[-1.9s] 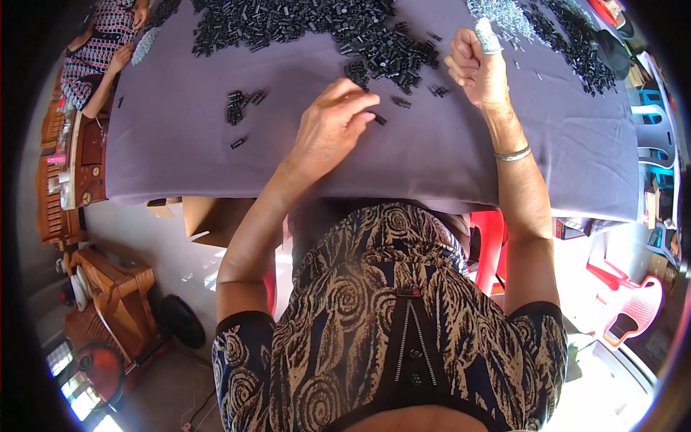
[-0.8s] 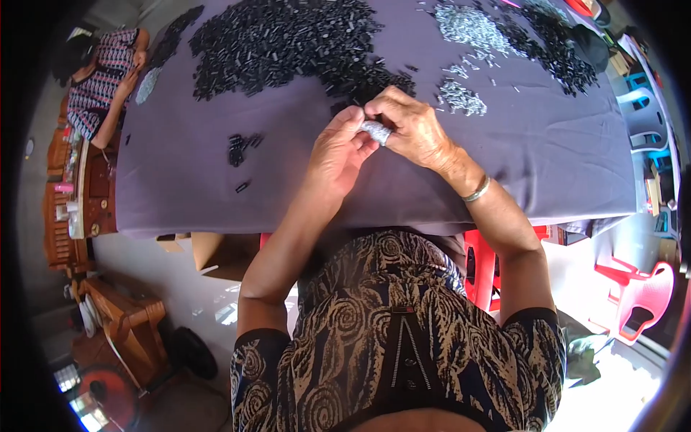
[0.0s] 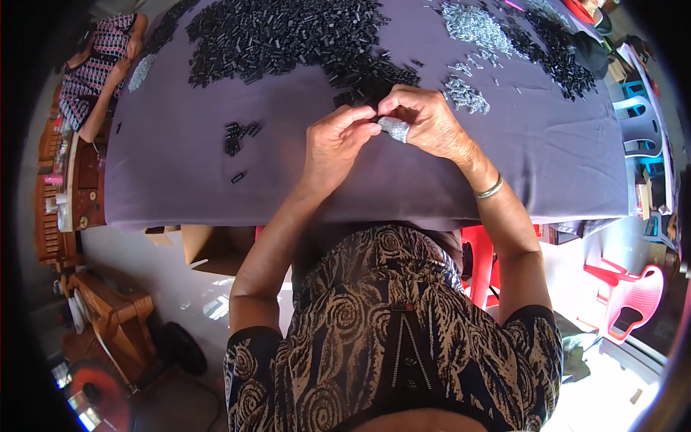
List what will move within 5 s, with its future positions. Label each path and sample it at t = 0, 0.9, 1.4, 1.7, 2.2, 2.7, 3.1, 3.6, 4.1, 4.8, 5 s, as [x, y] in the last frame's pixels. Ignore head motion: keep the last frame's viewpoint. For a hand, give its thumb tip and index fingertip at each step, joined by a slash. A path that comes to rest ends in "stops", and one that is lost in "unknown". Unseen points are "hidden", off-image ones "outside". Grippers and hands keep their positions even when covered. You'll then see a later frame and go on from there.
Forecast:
right hand: [383, 125]/[385, 113] [380, 128]/[377, 120] [380, 134]/[376, 121] [383, 131]/[376, 121] [388, 128]/[380, 115] [383, 128]/[378, 119] [440, 98]/[439, 93] [445, 105]/[442, 98] [376, 120]/[379, 118] [377, 121]/[374, 119] [400, 90]/[392, 94]

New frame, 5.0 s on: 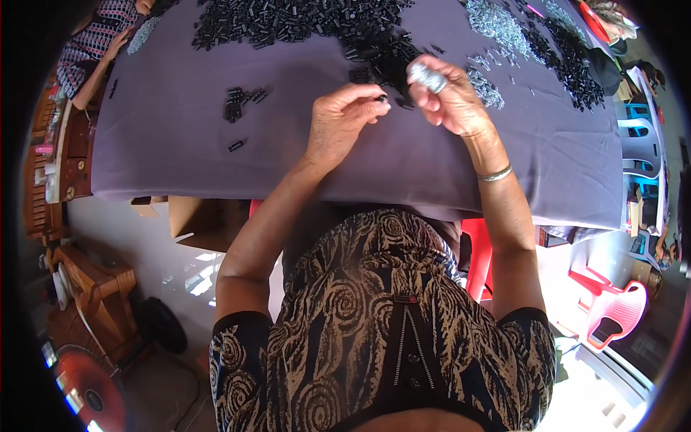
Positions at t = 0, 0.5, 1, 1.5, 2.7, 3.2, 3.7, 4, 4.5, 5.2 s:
small black plastic housing: [381, 98] [368, 85] [366, 85] [374, 89] [389, 99] [391, 103] [386, 99] [384, 97] [386, 96] [397, 99]
left hand: [381, 106]/[382, 92] [370, 93]/[370, 79] [368, 92]/[369, 81] [375, 97]/[377, 85] [388, 108]/[390, 97] [390, 110]/[394, 102] [389, 109]/[392, 106] [384, 104]/[388, 101] [381, 102]/[387, 91] [395, 105]/[400, 96]
right hand: [422, 72]/[412, 75] [415, 107]/[415, 100] [454, 98]/[453, 92] [434, 89]/[435, 86] [398, 93]/[393, 86] [397, 95]/[393, 95] [391, 99]/[390, 97] [385, 88]/[386, 94] [407, 67]/[402, 88] [410, 76]/[408, 120]

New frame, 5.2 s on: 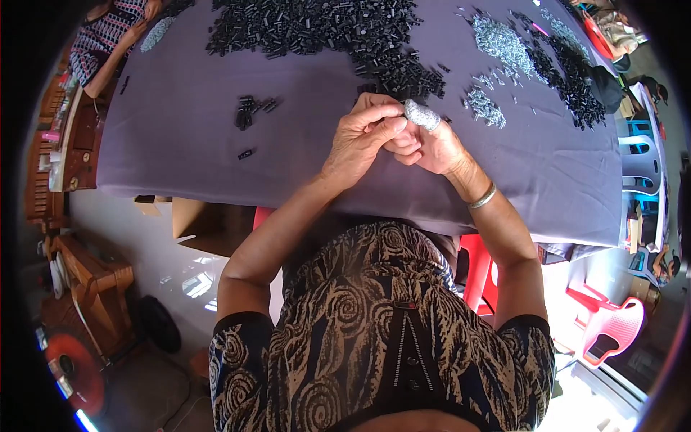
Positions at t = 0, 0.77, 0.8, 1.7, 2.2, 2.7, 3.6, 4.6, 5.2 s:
left hand: [401, 123]/[406, 114] [406, 119]/[411, 121] [405, 117]/[410, 119] [274, 134]/[267, 122] [236, 158]/[227, 141] [272, 126]/[262, 110] [371, 118]/[375, 108] [403, 126]/[411, 114] [404, 123]/[411, 108]
right hand: [415, 95]/[412, 138] [403, 111]/[405, 140] [404, 111]/[405, 139] [397, 127]/[396, 148] [476, 73]/[465, 94] [457, 93]/[448, 86] [418, 129]/[422, 122] [425, 111]/[417, 105] [430, 118]/[406, 106]

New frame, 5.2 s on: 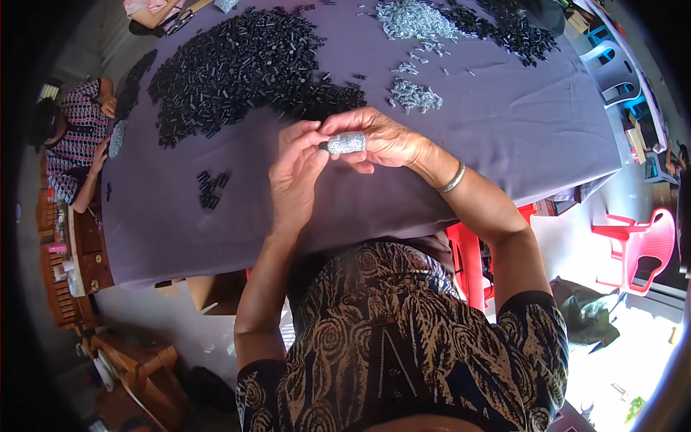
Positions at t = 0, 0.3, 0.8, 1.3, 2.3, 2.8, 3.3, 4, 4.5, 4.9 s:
small black plastic housing: [324, 146] [322, 152] [320, 162] [327, 160] [322, 148] [321, 151] [319, 150] stops
left hand: [326, 155]/[325, 138] [312, 154]/[312, 142] [315, 166]/[318, 155] [323, 165]/[330, 156] [321, 153]/[325, 144] [321, 157]/[321, 142] [317, 156]/[319, 145] stops
right hand: [343, 141]/[321, 138] [323, 158]/[323, 151] [327, 166]/[326, 157] [409, 88]/[402, 91] [361, 127]/[353, 121] [326, 145]/[328, 141] [323, 140]/[324, 139] [395, 95]/[390, 93] [382, 134]/[385, 126] [371, 138]/[377, 132]

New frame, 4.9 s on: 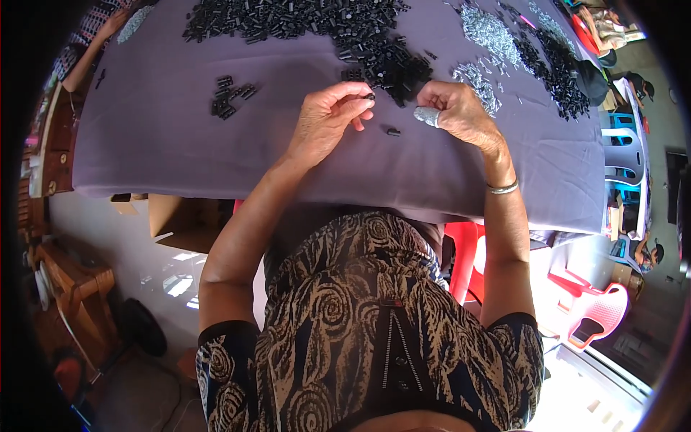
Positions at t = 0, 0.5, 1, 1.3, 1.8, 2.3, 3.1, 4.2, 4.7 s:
small black plastic housing: [369, 97] [369, 95] [368, 93] [368, 93] [370, 94] [367, 95] [377, 88] [401, 95] hidden
left hand: [368, 101]/[374, 92] [367, 101]/[373, 91] [366, 100]/[371, 89] [365, 99]/[369, 87] [367, 102]/[370, 90] [365, 102]/[366, 92] [374, 98]/[374, 84] [405, 107]/[407, 87] [267, 101]/[262, 88]
right hand: [420, 113]/[427, 111] [400, 104]/[398, 96] [392, 91]/[380, 77] [385, 88]/[376, 79] [384, 93]/[375, 86] [380, 95]/[370, 87] [404, 73]/[378, 108] [413, 81]/[393, 104] [485, 46]/[472, 80]

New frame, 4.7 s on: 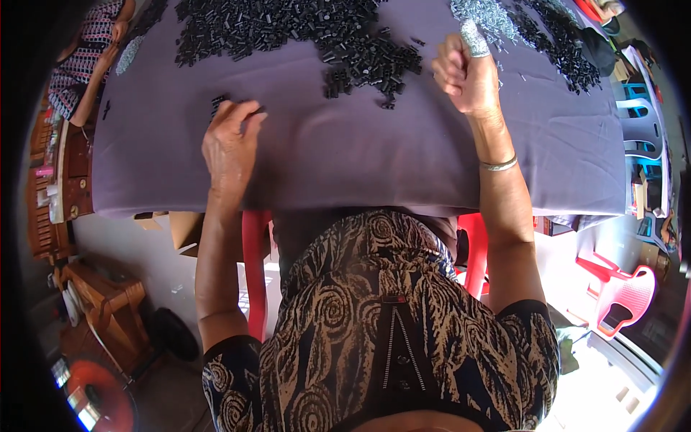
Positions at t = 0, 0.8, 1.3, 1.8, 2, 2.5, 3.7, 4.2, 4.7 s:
left hand: [259, 115]/[253, 104] [362, 109]/[362, 92] [375, 108]/[371, 88] [381, 111]/[378, 90] [376, 113]/[377, 95] [369, 123]/[372, 108] [374, 112]/[375, 100] stops
right hand: [468, 24]/[461, 63] [391, 112]/[389, 101] [383, 100]/[377, 93] [399, 98]/[383, 89] [397, 98]/[384, 91] [378, 111]/[378, 104] [454, 76]/[456, 73] [384, 104]/[387, 99] [381, 105]/[378, 103]

